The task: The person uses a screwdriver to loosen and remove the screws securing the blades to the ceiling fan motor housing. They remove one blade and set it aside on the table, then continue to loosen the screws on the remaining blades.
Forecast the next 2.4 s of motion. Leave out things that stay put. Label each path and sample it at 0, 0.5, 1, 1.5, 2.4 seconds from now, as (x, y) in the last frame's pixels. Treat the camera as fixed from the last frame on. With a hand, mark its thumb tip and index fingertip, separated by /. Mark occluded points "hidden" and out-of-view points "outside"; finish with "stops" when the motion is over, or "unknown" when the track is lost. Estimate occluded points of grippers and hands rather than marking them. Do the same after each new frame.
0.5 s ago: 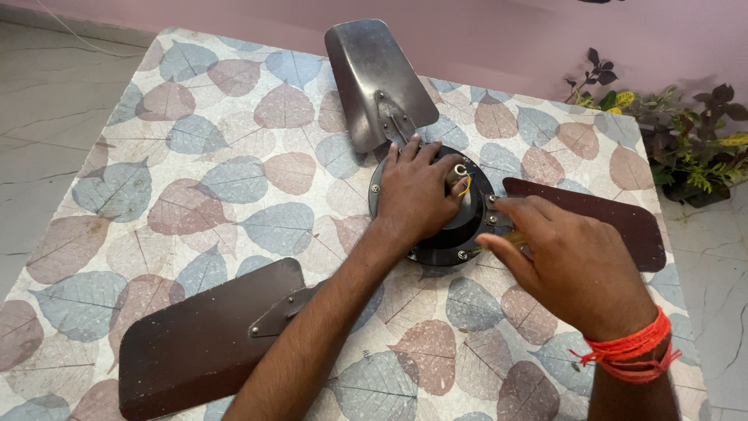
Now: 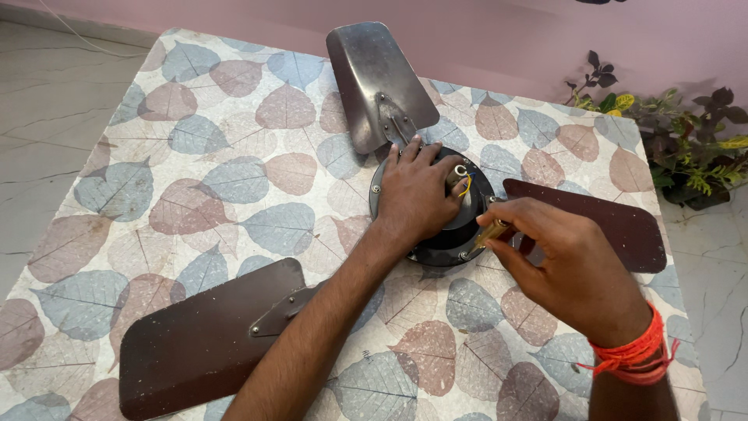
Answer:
yellow-handled screwdriver: (491, 233) (494, 235) (497, 250) stops
right hand: (484, 248)/(485, 215) (512, 236)/(507, 209) (482, 262)/(484, 233) (484, 253)/(496, 217) (477, 254)/(490, 225)

